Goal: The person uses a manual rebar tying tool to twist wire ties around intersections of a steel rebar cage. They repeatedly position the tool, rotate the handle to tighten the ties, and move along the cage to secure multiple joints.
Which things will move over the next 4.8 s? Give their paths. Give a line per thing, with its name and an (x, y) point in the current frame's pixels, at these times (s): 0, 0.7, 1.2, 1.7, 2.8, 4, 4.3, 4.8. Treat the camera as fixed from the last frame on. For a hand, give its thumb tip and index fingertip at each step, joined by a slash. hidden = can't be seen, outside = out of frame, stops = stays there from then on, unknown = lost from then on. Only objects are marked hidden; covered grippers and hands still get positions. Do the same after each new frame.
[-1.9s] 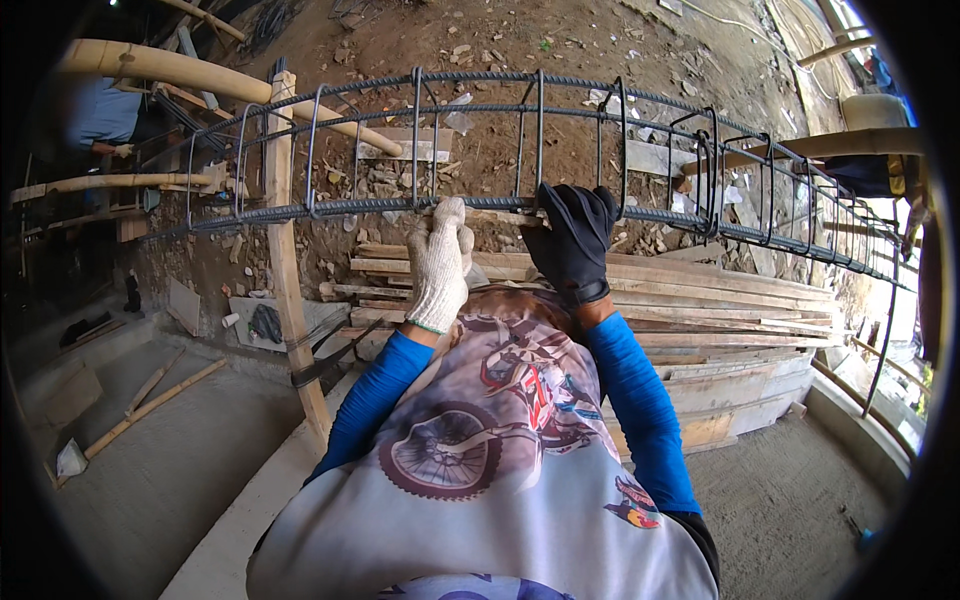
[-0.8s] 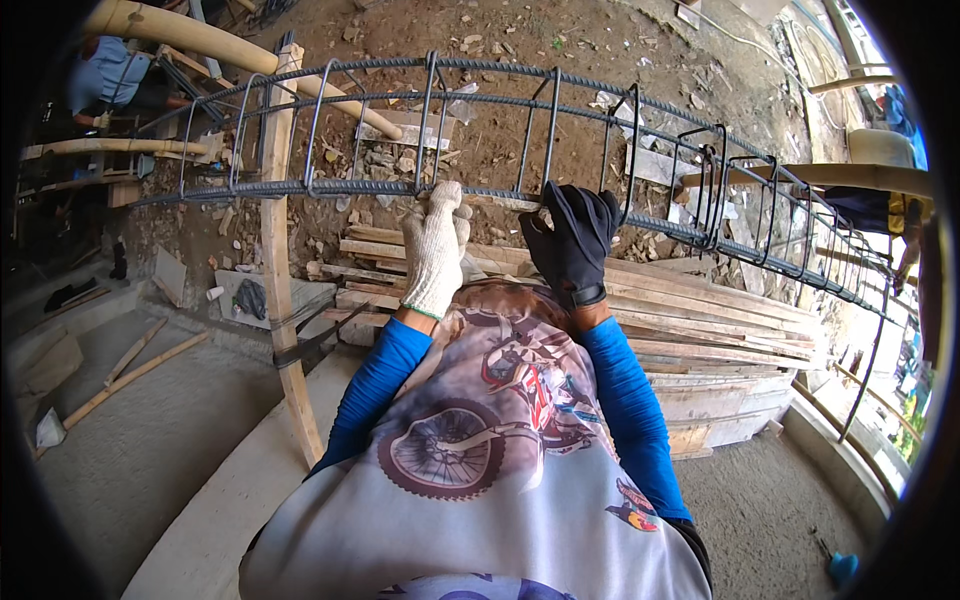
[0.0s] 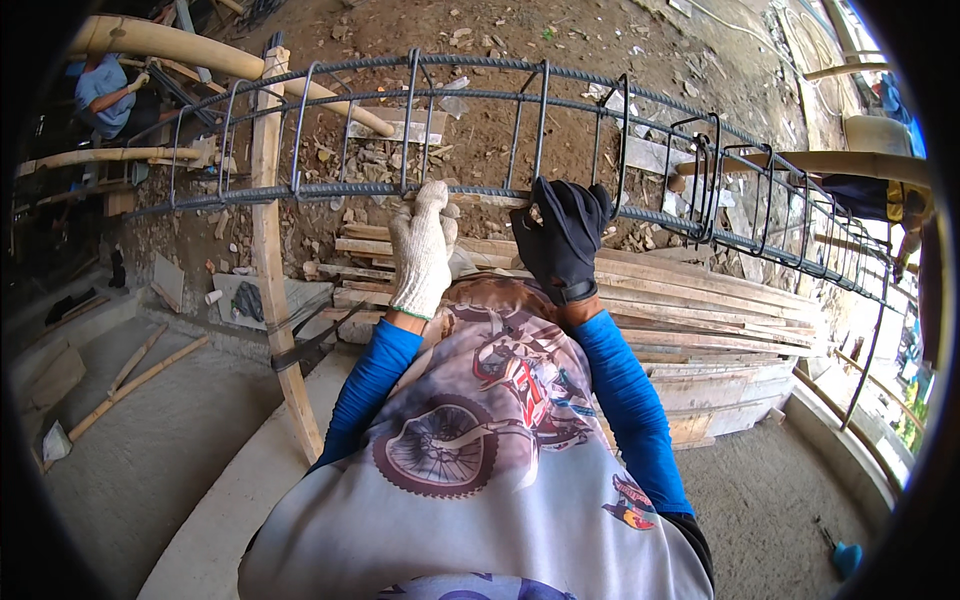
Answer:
short flat wooden stick: (483, 199) (484, 201) (482, 201) (547, 216) (720, 177) (723, 177) (709, 173) (674, 201)
left hand: (436, 179)/(445, 210) (436, 180)/(445, 211) (435, 181)/(444, 208) (486, 185)/(488, 197) (590, 197)/(586, 187) (632, 226)/(615, 218) (627, 213)/(612, 195) (616, 225)/(607, 209)
right hand: (527, 210)/(538, 181) (527, 212)/(537, 180) (525, 213)/(535, 180) (599, 243)/(613, 215) (718, 205)/(725, 192) (709, 209)/(717, 195) (705, 204)/(717, 189) (686, 214)/(693, 196)

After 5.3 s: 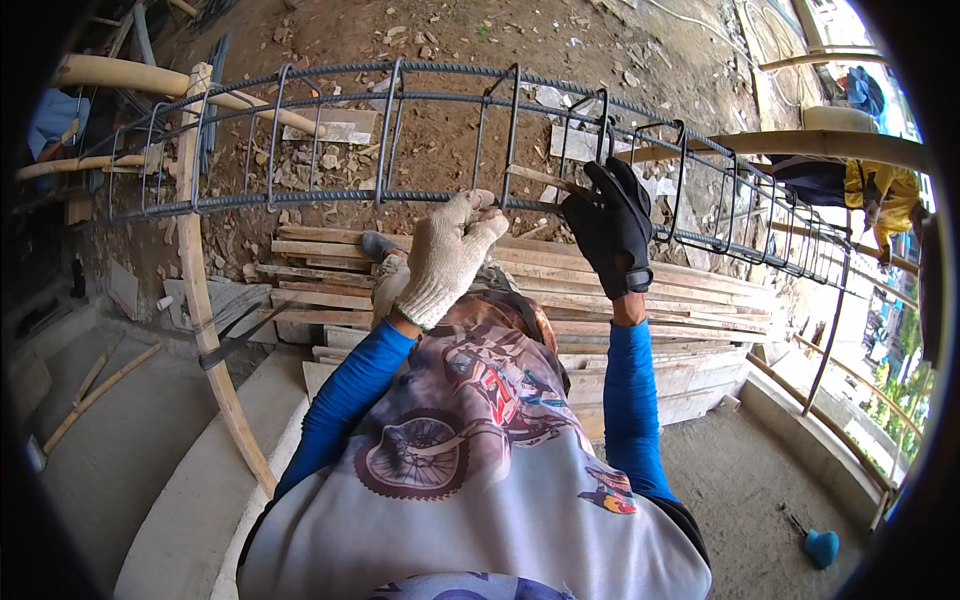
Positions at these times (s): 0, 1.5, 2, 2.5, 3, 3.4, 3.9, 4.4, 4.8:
left hand: (496, 222)/(489, 201) (331, 217)/(357, 210) (322, 219)/(346, 220) (314, 243)/(336, 233) (306, 237)/(328, 223) (314, 243)/(320, 234) (311, 230)/(325, 224) (302, 228)/(311, 221) (331, 227)/(339, 224)
right hand: (576, 204)/(593, 173) (366, 324)/(368, 299) (404, 305)/(402, 283) (404, 359)/(385, 333) (397, 311)/(394, 287) (401, 324)/(397, 303) (400, 338)/(393, 324) (405, 308)/(392, 284) (408, 339)/(398, 318)

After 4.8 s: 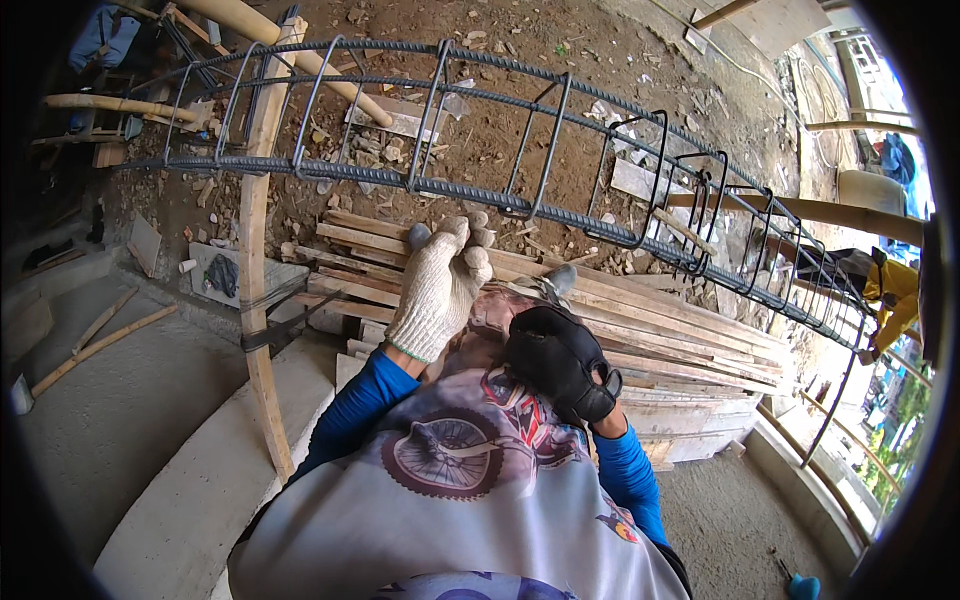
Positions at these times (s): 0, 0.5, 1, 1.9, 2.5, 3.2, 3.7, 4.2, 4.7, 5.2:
left hand: (456, 226)/(467, 226) (497, 235)/(508, 243) (516, 220)/(523, 226) (481, 232)/(493, 202) (470, 218)/(470, 198) (463, 215)/(471, 187) (472, 212)/(486, 193) (511, 200)/(516, 218) (521, 204)/(517, 234) (522, 202)/(519, 228)
right hand: (523, 356)/(517, 334) (554, 280)/(558, 258) (577, 169)/(559, 147) (502, 198)/(517, 197) (475, 180)/(487, 173) (474, 181)/(480, 146) (477, 176)/(491, 165) (515, 214)/(515, 203) (528, 217)/(543, 204) (538, 220)/(555, 196)

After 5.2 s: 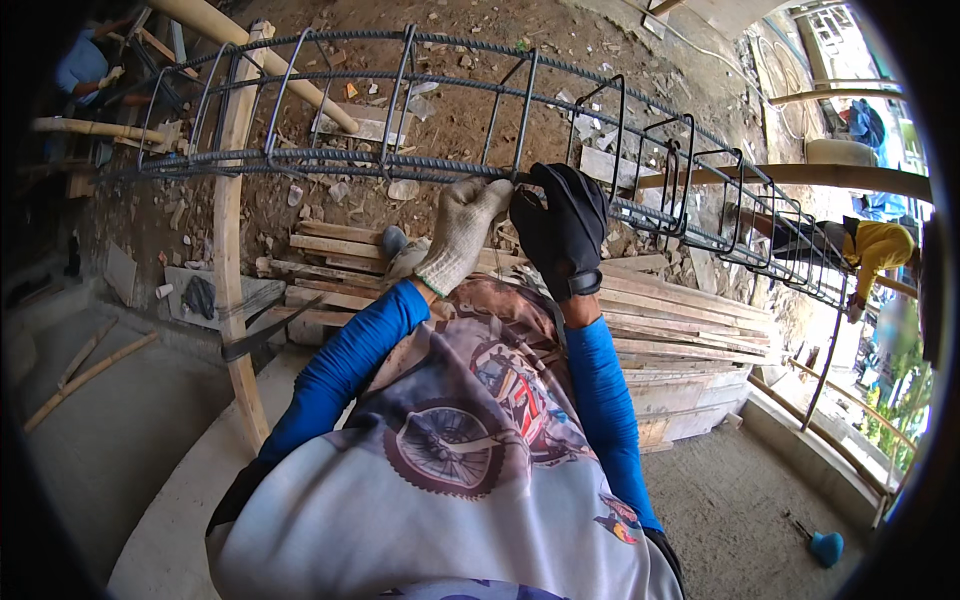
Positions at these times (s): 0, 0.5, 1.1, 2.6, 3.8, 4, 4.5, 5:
left hand: (504, 183)/(503, 210) (508, 183)/(511, 204) (504, 179)/(513, 196) (499, 179)/(507, 197) (472, 196)/(460, 195) (450, 190)/(444, 193) (397, 143)/(413, 168) (385, 106)/(406, 137)
right hand: (522, 199)/(537, 173) (526, 190)/(538, 160) (512, 174)/(506, 159) (518, 208)/(515, 192) (464, 250)/(464, 233) (456, 244)/(457, 223) (532, 274)/(529, 261) (567, 275)/(559, 277)

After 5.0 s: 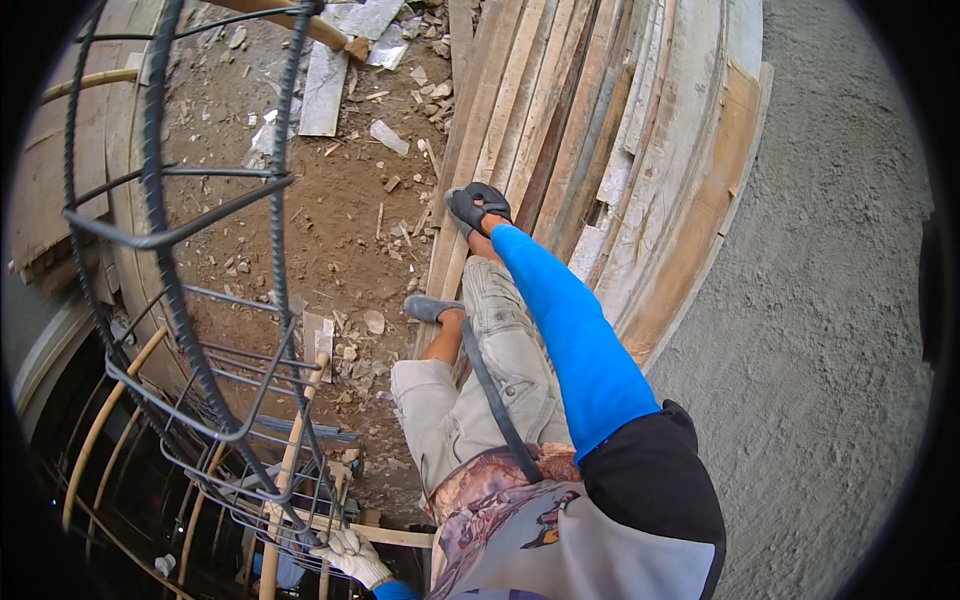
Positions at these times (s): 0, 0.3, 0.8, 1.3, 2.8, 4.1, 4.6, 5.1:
short flat wooden stick: (379, 222) (379, 222) (379, 222) (379, 222) (445, 415) (303, 534) (333, 557) (338, 550)
left hand: (307, 549)/(319, 536) (310, 544)/(316, 521) (336, 465)/(347, 442) (353, 392)/(367, 375) (334, 522)/(343, 519) (331, 516)/(335, 520) (366, 511)/(362, 509) (348, 531)/(363, 534)
right hand: (458, 198)/(464, 199) (434, 210)/(441, 213) (394, 216)/(394, 216) (386, 217)/(386, 217) (479, 431)/(467, 415) (286, 546)/(292, 526) (308, 580)/(317, 539) (304, 583)/(320, 544)

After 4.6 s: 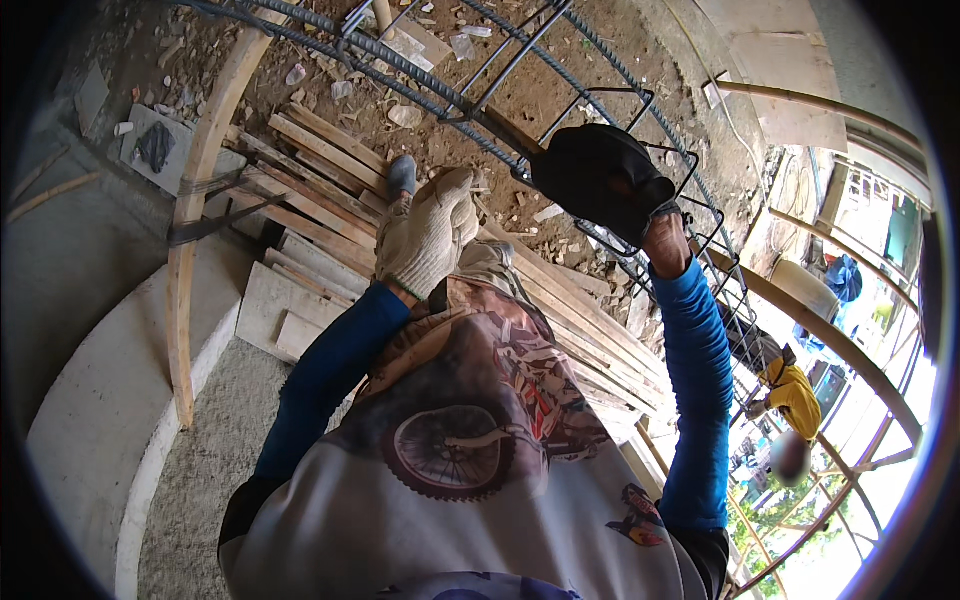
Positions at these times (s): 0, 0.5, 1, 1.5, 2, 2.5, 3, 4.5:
short flat wooden stick: (518, 136) (512, 148) (523, 154) (547, 177) (532, 168) (529, 167) (526, 166) hidden
left hand: (460, 173)/(475, 177) (485, 155)/(475, 182) (504, 130)/(494, 149) (487, 124)/(490, 134) (482, 120)/(477, 145) (480, 118)/(474, 129) (477, 116)/(470, 130) (487, 167)/(475, 176)
right hand: (626, 167)/(555, 145) (634, 159)/(559, 155) (672, 179)/(620, 146) (630, 219)/(616, 185) (564, 209)/(568, 168) (556, 208)/(569, 164) (549, 207)/(569, 164) (576, 210)/(596, 170)

